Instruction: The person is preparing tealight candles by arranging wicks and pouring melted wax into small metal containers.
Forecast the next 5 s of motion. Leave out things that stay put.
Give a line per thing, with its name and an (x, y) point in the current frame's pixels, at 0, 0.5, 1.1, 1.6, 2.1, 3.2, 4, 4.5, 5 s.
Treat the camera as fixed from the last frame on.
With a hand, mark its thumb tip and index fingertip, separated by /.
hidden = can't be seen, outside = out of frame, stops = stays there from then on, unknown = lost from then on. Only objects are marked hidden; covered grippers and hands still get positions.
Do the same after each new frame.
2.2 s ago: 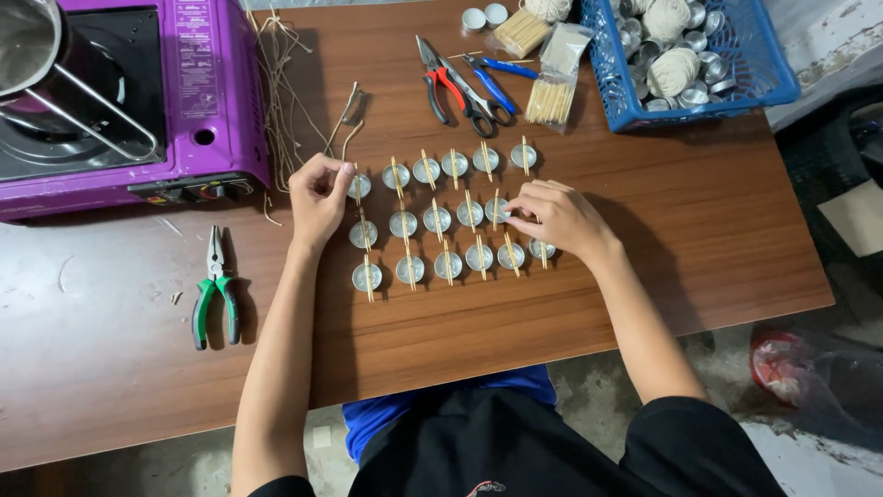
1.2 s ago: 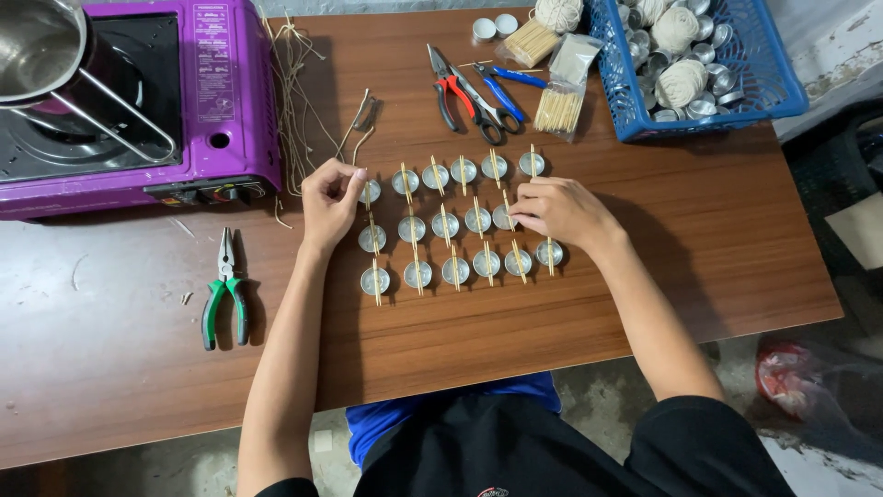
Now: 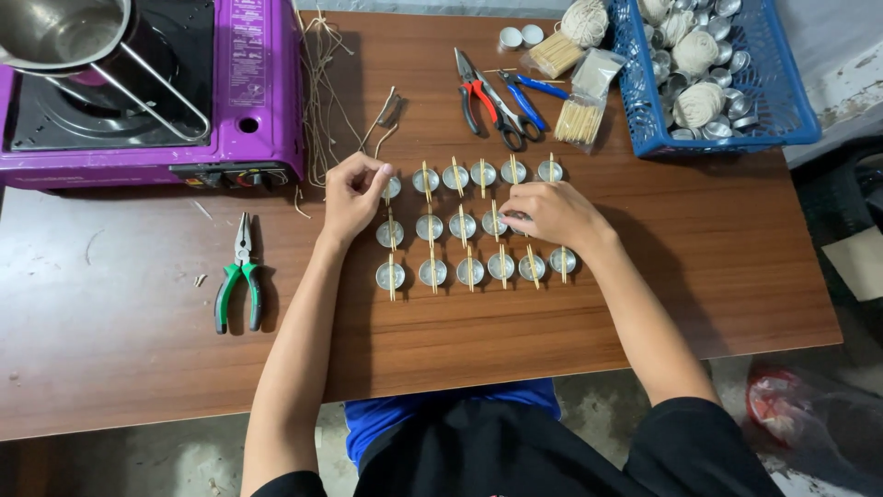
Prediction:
right hand: (505, 221)/(510, 215) (505, 219)/(514, 217) (499, 224)/(502, 220) (474, 273)/(480, 270) (515, 267)/(516, 259) (466, 267)/(468, 262) (434, 228)/(445, 225) (441, 191)/(444, 187) (430, 184)/(429, 178)

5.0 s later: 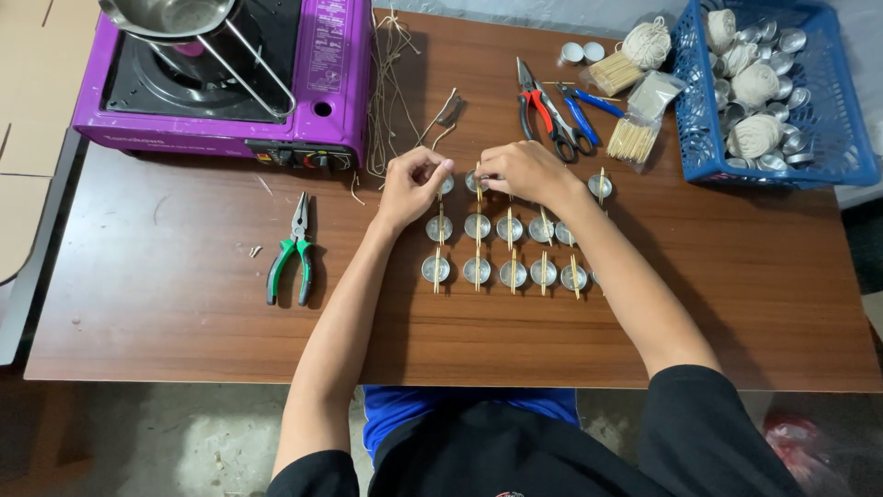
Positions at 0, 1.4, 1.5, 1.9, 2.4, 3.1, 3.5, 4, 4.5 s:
right hand: (482, 184)/(481, 179) (514, 183)/(513, 182) (514, 182)/(513, 182) (513, 183)/(513, 182) (519, 210)/(523, 214) (518, 279)/(521, 273) (517, 277)/(521, 276) (516, 279)/(520, 277) (535, 271)/(539, 263)

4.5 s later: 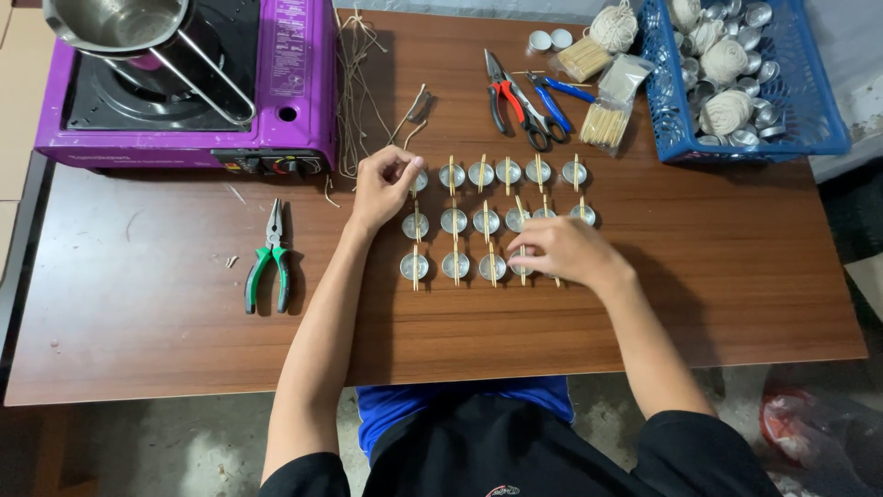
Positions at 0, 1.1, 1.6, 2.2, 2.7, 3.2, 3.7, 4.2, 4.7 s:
right hand: (515, 260)/(518, 253) (530, 217)/(535, 214) (527, 216)/(535, 214) (526, 217)/(534, 217) (549, 211)/(553, 205) (561, 222)/(562, 217) (556, 223)/(556, 220) stops

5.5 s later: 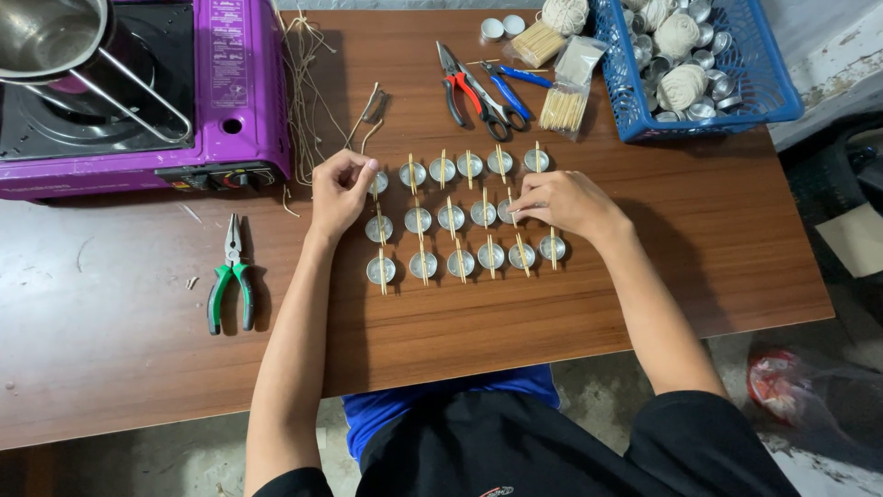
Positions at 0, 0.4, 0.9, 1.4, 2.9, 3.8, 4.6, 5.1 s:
left hand: (377, 162)/(377, 168) (377, 160)/(377, 168) (376, 161)/(376, 168) (376, 159)/(376, 170) (373, 157)/(374, 170) (350, 184)/(351, 182) (346, 239)/(339, 202) (348, 238)/(342, 202)
right hand: (517, 217)/(515, 213) (553, 236)/(553, 227) (564, 226)/(562, 222) (579, 168)/(571, 158) (555, 137)/(550, 158) (588, 171)/(582, 153) (573, 210)/(573, 181) (567, 210)/(568, 180)

